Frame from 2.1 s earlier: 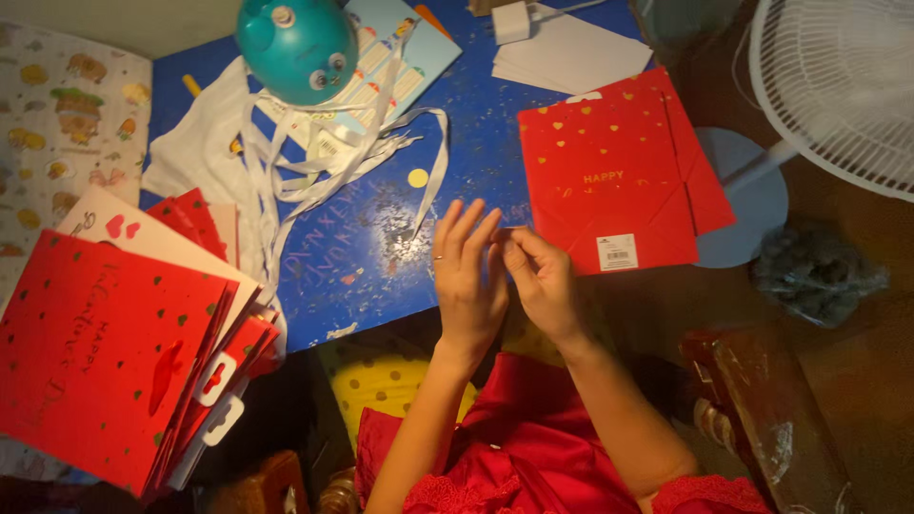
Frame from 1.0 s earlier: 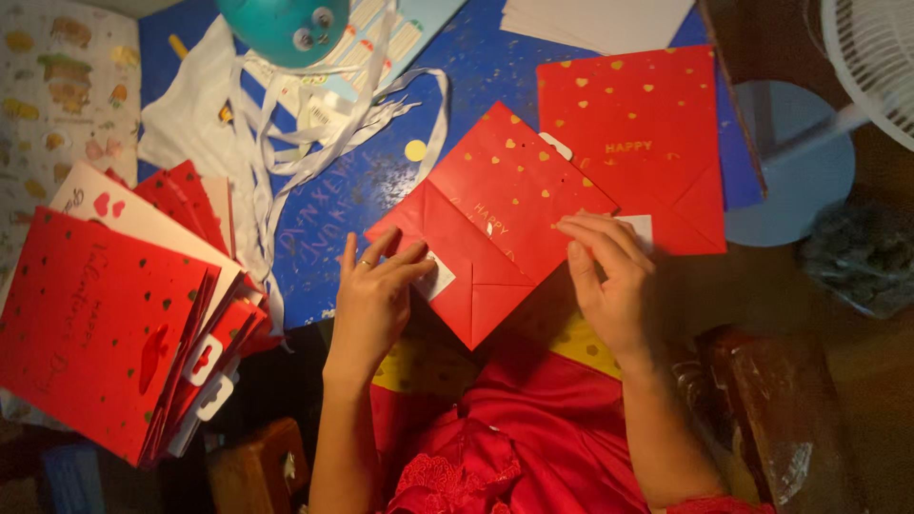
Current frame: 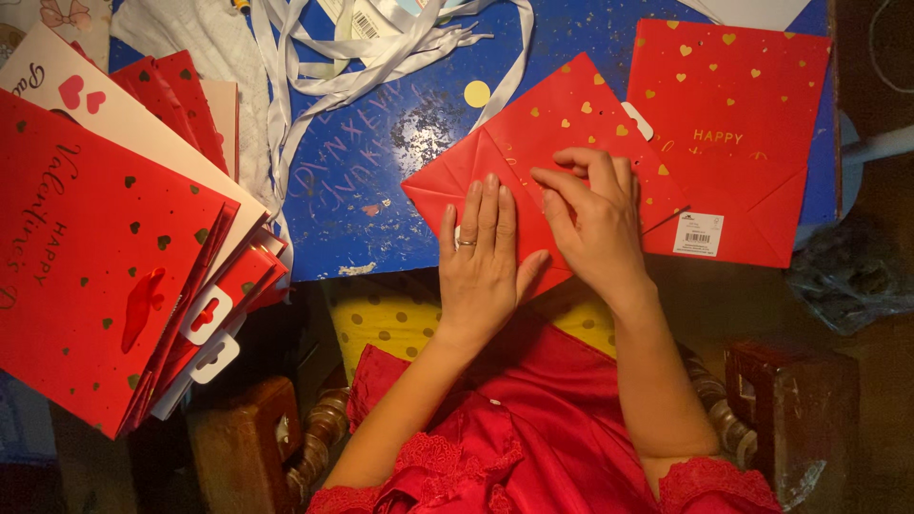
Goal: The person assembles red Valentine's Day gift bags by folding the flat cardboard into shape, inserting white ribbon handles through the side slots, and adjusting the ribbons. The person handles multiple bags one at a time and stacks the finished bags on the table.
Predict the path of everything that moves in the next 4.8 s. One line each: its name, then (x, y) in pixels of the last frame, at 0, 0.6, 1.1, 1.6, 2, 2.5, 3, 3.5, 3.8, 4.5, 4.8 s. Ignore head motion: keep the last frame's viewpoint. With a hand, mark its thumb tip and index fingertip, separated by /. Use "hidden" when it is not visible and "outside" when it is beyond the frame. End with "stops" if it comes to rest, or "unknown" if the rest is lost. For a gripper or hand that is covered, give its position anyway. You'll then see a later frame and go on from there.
red Valentine's gift bag with gold hearts: (540, 186) (556, 209) (517, 238) (509, 264) (513, 278) (544, 306) (533, 302) (524, 306) (537, 308) (551, 319) (555, 326)
left hand: (547, 252)/(503, 186) (560, 274)/(529, 210) (514, 323)/(536, 264) (567, 368)/(523, 273) (540, 373)/(508, 306) (560, 389)/(541, 330) (550, 387)/(531, 327) (544, 390)/(524, 329) (557, 389)/(536, 334) (569, 417)/(548, 361) (571, 421)/(554, 367)
right hand: (545, 195)/(537, 172) (569, 218)/(573, 215) (623, 237)/(700, 183) (547, 279)/(601, 206) (569, 320)/(525, 288) (563, 326)/(538, 308) (550, 316)/(527, 302) (537, 319)/(517, 303) (566, 318)/(535, 310) (573, 335)/(542, 323) (575, 341)/(546, 326)

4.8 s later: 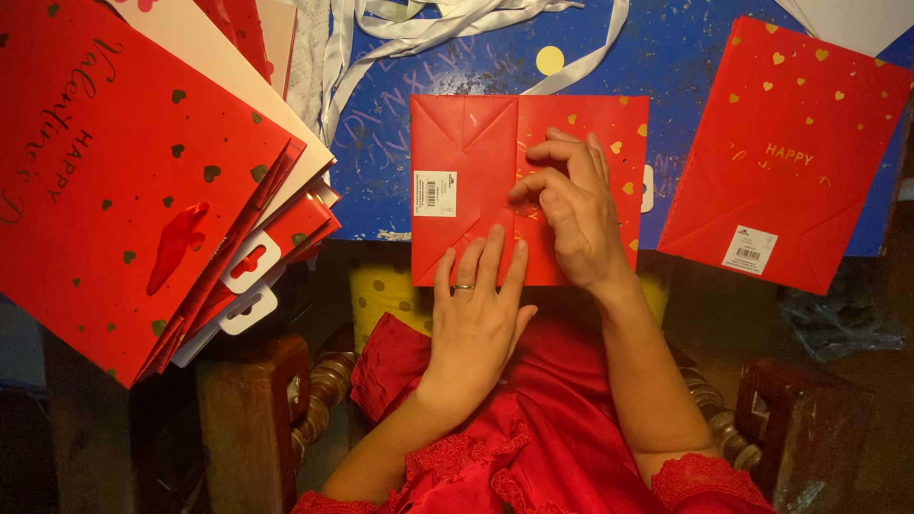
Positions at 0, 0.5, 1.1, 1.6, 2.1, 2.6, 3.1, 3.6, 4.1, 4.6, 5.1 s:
red Valentine's gift bag with gold hearts: (527, 191) (537, 213) (542, 245) (554, 248) (555, 255) (555, 274) (554, 285) (558, 280) (558, 272) stops
left hand: (531, 310)/(520, 243) (540, 328)/(530, 263) (546, 350)/(535, 291) (559, 345)/(545, 298) (560, 347)/(545, 303) (562, 366)/(547, 319) (560, 372)/(546, 329) (564, 370)/(550, 326) (563, 366)/(552, 321) (570, 364)/(559, 317) (571, 365)/(559, 317)
right hand: (547, 192)/(518, 194) (556, 218)/(527, 216) (563, 255)/(535, 245) (576, 261)/(545, 249) (572, 268)/(545, 256) (573, 291)/(545, 275) (568, 303)/(543, 285) (571, 310)/(547, 288) (573, 305)/(548, 280) (581, 295)/(553, 269) (581, 294)/(553, 266)

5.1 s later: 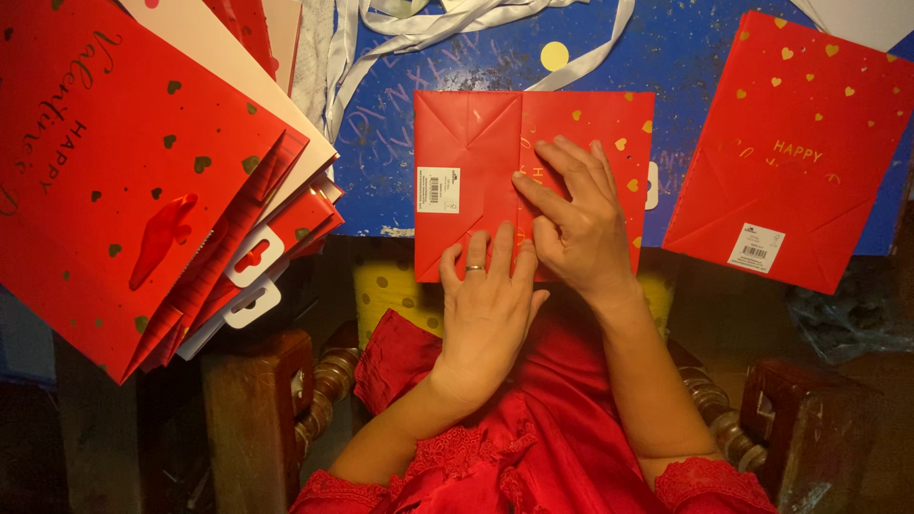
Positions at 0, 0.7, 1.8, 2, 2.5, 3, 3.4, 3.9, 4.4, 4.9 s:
red Valentine's gift bag with gold hearts: (531, 186) (537, 182) (518, 203) (495, 207) (487, 204) (482, 198) (479, 195) (485, 197) (476, 203) (474, 211)
white satin ribbon handle: (620, 29) (620, 29) (620, 32) (620, 13) (622, 213) (571, 303) (572, 305) (645, 306) (572, 288) (564, 288)
left hand: (541, 293)/(526, 238) (545, 288)/(531, 236) (487, 285)/(498, 264) (463, 276)/(469, 261) (500, 293)/(505, 250) (560, 284)/(549, 225) (556, 290)/(545, 222) (546, 277)/(546, 235) (514, 273)/(515, 237) (512, 272)/(512, 240)
right hand: (549, 211)/(518, 179) (552, 212)/(521, 185) (574, 100)/(563, 81) (544, 92)/(547, 79) (696, 201)/(700, 166) (607, 289)/(589, 289) (593, 286)/(580, 275) (617, 290)/(618, 281) (548, 279)/(549, 268) (544, 275)/(547, 266)

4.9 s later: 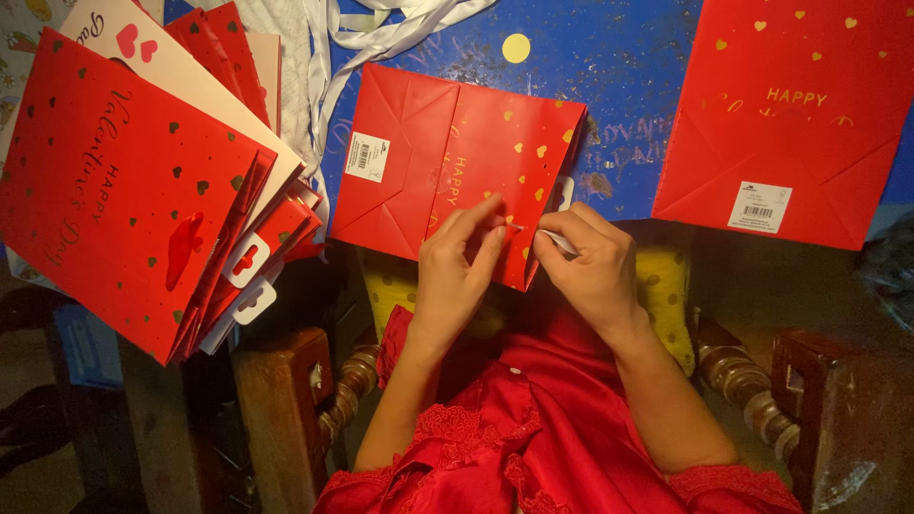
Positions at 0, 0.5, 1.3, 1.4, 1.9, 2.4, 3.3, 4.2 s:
red Valentine's gift bag with gold hearts: (457, 173) (451, 172) (440, 181) (442, 182) (442, 187) (439, 184) (449, 197) (456, 201)
white satin ribbon handle: (558, 243) (520, 230) (465, 222) (465, 223) (478, 242) (504, 232) (498, 234) (531, 211)
left hand: (502, 231)/(499, 199) (505, 227)/(498, 223) (361, 211)/(366, 211) (355, 209)/(359, 209) (450, 185)/(450, 176) (511, 177)/(513, 169) (493, 178)/(500, 154) (519, 188)/(530, 172)
right hand: (538, 232)/(539, 222) (531, 227)/(532, 218) (523, 232)/(531, 228) (524, 232)/(530, 227) (540, 223)/(542, 194) (552, 176)/(541, 150) (559, 179)/(556, 180) (640, 152)/(628, 148)

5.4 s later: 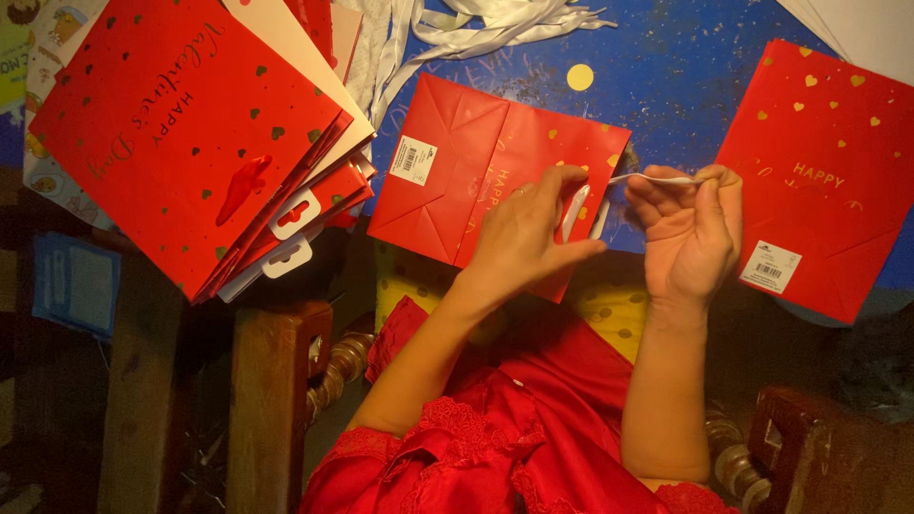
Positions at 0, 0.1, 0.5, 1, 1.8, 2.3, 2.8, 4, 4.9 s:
red Valentine's gift bag with gold hearts: (497, 186) (496, 186) (494, 190) (487, 195) (500, 214) (511, 211) (522, 227) (520, 221) (511, 218)
white satin ribbon handle: (574, 211) (574, 211) (570, 206) (551, 207) (542, 221) (569, 235) (555, 239) (570, 255) (552, 234)
left hand: (600, 241)/(578, 168) (594, 242)/(577, 168) (560, 217)/(554, 211) (542, 233)/(530, 229) (534, 248)/(523, 247) (562, 274)/(553, 274) (545, 264)/(535, 263) (563, 294)/(552, 298) (549, 263)/(538, 267)
right hand: (716, 182)/(704, 175) (716, 185)/(705, 177) (600, 283)/(566, 269) (577, 253)/(556, 242) (548, 300)/(539, 280) (542, 271)/(558, 275) (662, 303)/(652, 266) (583, 281)/(597, 277) (668, 282)/(616, 208)

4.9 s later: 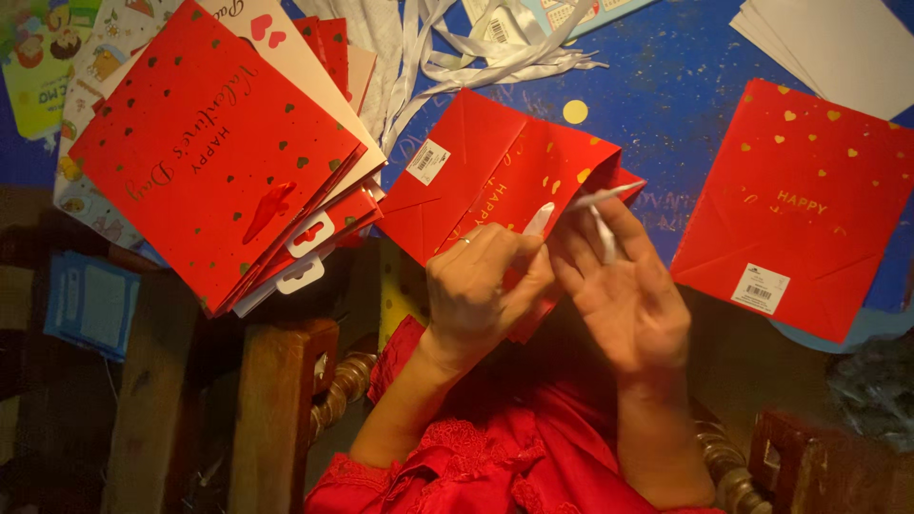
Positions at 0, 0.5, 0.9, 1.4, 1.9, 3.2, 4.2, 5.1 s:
red Valentine's gift bag with gold hearts: (504, 204) (536, 224) (522, 222) (525, 216) (615, 149) (543, 154) (529, 143) (529, 143)
white satin ribbon handle: (541, 220) (571, 236) (551, 228) (573, 242) (662, 244) hidden (455, 219) (455, 219)
white satin ribbon handle: hidden hidden hidden hidden hidden (476, 61) (567, 164) (622, 191)
left hand: (539, 246)/(529, 248) (570, 265)/(560, 268) (556, 248)/(542, 252) (577, 264)/(563, 264) (555, 273)/(558, 257) (470, 64)/(463, 63) (567, 209)/(565, 200) (568, 254)/(568, 244)
right hand: (648, 262)/(600, 199) (556, 285)/(542, 266) (615, 284)/(611, 258) (606, 292)/(593, 225) (677, 235)/(662, 252) (563, 245)/(558, 227) (586, 218)/(579, 200) (637, 209)/(640, 172)

